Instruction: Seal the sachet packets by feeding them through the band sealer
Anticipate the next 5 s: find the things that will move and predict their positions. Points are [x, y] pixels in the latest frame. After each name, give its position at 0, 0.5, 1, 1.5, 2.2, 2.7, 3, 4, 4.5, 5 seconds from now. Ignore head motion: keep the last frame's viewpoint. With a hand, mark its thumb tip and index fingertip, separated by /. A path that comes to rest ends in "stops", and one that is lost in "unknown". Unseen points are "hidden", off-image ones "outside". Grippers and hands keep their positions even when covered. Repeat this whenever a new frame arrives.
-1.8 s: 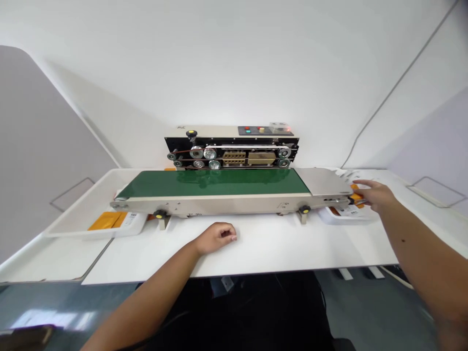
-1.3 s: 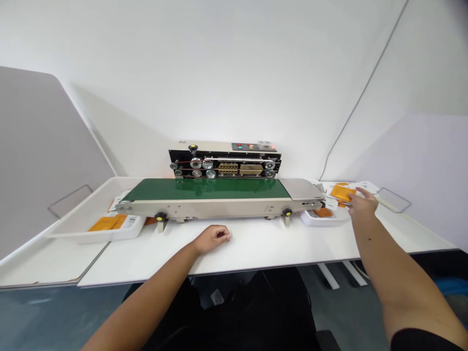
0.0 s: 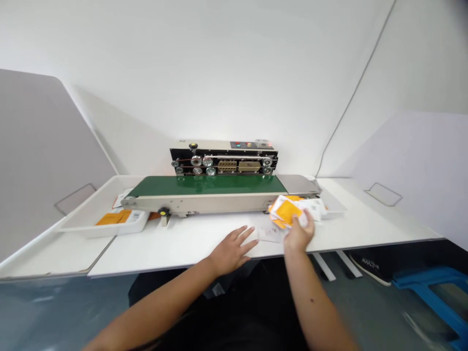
bunch of orange and white sachets: [294, 211] [254, 223] [244, 228] [240, 229] [243, 239] stops
orange sachet: hidden hidden hidden hidden [234, 243] [232, 251] [227, 238] [224, 247] [244, 196] [261, 177]
left hand: [248, 259]/[257, 243] [247, 257]/[250, 247] [240, 247]/[241, 227] [237, 238]/[238, 230] [227, 231]/[232, 222] [229, 225]/[228, 221] [225, 223]/[221, 220] [227, 228]/[224, 220] [225, 229]/[221, 224] [224, 229]/[221, 225]
right hand: [294, 214]/[305, 209] [258, 225]/[263, 215] [242, 232]/[249, 218] [250, 234]/[256, 219] [239, 230]/[234, 226] [239, 228]/[235, 221] [240, 229]/[240, 215] [246, 226]/[244, 220] [260, 187]/[259, 185] [274, 170]/[275, 173]

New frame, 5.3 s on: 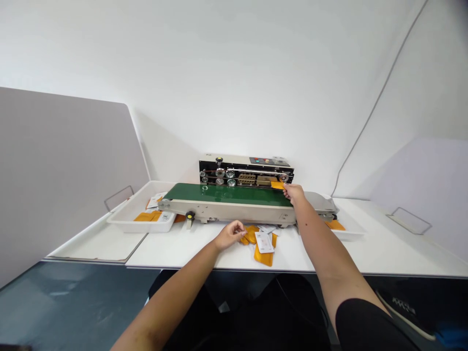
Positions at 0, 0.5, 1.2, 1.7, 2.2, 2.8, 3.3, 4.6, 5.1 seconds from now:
orange sachet: [277, 185] [259, 184] [259, 184] [259, 184] [259, 184] [259, 184] hidden hidden hidden
orange sachet: hidden [250, 237] [251, 235] [250, 235] [252, 237] [250, 243] [252, 243] [262, 231] [261, 232]
left hand: [246, 233]/[242, 232] [249, 246]/[254, 233] [247, 238]/[252, 235] [247, 236]/[248, 227] [247, 236]/[249, 229] [247, 238]/[249, 233] [250, 243]/[249, 233] [252, 248]/[252, 222] [253, 249]/[252, 221]
right hand: [283, 183]/[284, 187] [253, 240]/[251, 231] [252, 247]/[252, 230] [258, 236]/[255, 229] [257, 240]/[255, 227] [257, 240]/[255, 236] [259, 237]/[258, 235] [271, 230]/[270, 222] [270, 230]/[269, 224]

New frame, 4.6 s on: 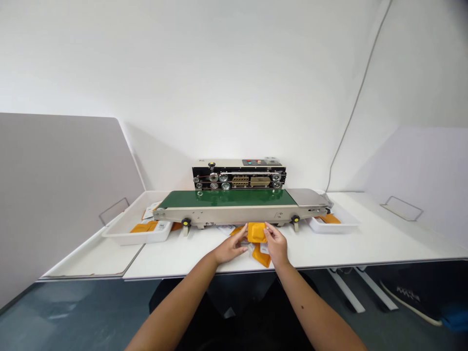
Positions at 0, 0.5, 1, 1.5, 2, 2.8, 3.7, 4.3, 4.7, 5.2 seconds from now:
orange sachet: [257, 232] [256, 233] [256, 232] [255, 231] [252, 230] [239, 234] [269, 187] [231, 189] stops
orange sachet: hidden hidden hidden hidden hidden hidden hidden hidden [225, 240] [235, 233]
left hand: [248, 249]/[247, 224] [249, 250]/[247, 223] [249, 252]/[247, 224] [249, 251]/[248, 224] [248, 246]/[247, 222] [242, 238]/[244, 225] [239, 237]/[237, 221] [238, 238]/[238, 223] [243, 245]/[244, 230] [237, 237]/[243, 233]
right hand: [266, 230]/[265, 222] [265, 230]/[264, 224] [266, 230]/[265, 224] [267, 230]/[267, 227] [261, 232]/[261, 225] [253, 232]/[250, 224] [291, 182]/[293, 181] [279, 180]/[288, 180] [252, 243]/[251, 246] [254, 242]/[250, 241]

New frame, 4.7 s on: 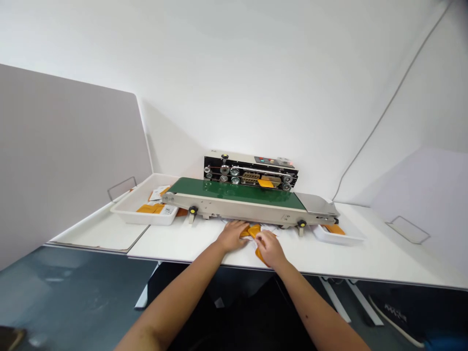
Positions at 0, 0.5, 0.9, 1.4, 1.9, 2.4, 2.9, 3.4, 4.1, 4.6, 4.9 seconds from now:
orange sachet: [245, 233] [256, 228] [260, 231] [264, 237] [273, 226] [302, 185] [287, 182] stops
orange sachet: [254, 230] [254, 230] [254, 230] [254, 230] [254, 230] [254, 230] [254, 230] [257, 228] [255, 230] [258, 239] [259, 239]
left hand: [247, 241]/[250, 225] [244, 231]/[249, 228] [246, 229]/[247, 222] [249, 234]/[248, 227] [248, 230]/[242, 222] [246, 230]/[243, 222] [249, 241]/[251, 226] [250, 246]/[255, 232] [247, 229]/[248, 229] [251, 236]/[252, 229] [252, 236]/[252, 228]
right hand: [258, 240]/[257, 242] [259, 239]/[255, 238] [255, 232]/[252, 227] [253, 233]/[251, 231] [261, 221]/[262, 222] [297, 190]/[300, 188] [288, 198]/[288, 194] [253, 243]/[252, 231] [261, 233]/[257, 229] [260, 236]/[258, 232] [261, 236]/[260, 234]

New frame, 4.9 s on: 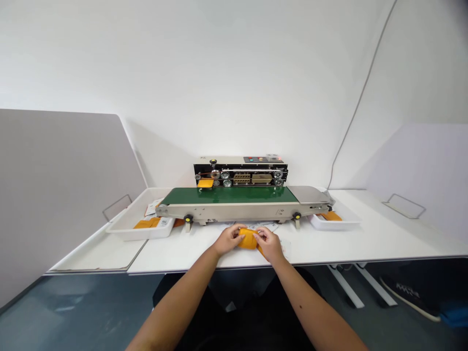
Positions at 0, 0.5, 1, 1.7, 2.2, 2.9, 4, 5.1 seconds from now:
orange sachet: [248, 239] [242, 228] [290, 179] [254, 182] [254, 182] [254, 182] [254, 182] hidden
white sachet: hidden hidden [243, 235] [243, 235] [246, 238] [239, 237] [237, 237] [289, 178]
right hand: [255, 235]/[255, 233] [251, 232]/[251, 232] [296, 182]/[296, 183] [285, 186]/[286, 184] [252, 240]/[249, 235] [248, 242]/[246, 235] [244, 234]/[245, 231] [292, 179]/[291, 181]

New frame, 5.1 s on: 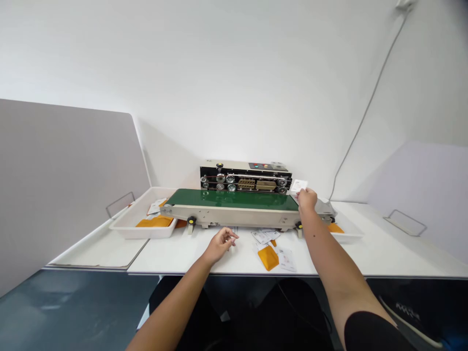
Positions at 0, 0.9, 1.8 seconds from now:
white sachet: [298, 186] [251, 192] [251, 192]
left hand: [235, 238]/[231, 236] [241, 247]/[239, 234] [235, 237]/[234, 238]
right hand: [297, 188]/[296, 189] [263, 233]/[259, 226] [249, 249]/[245, 237]

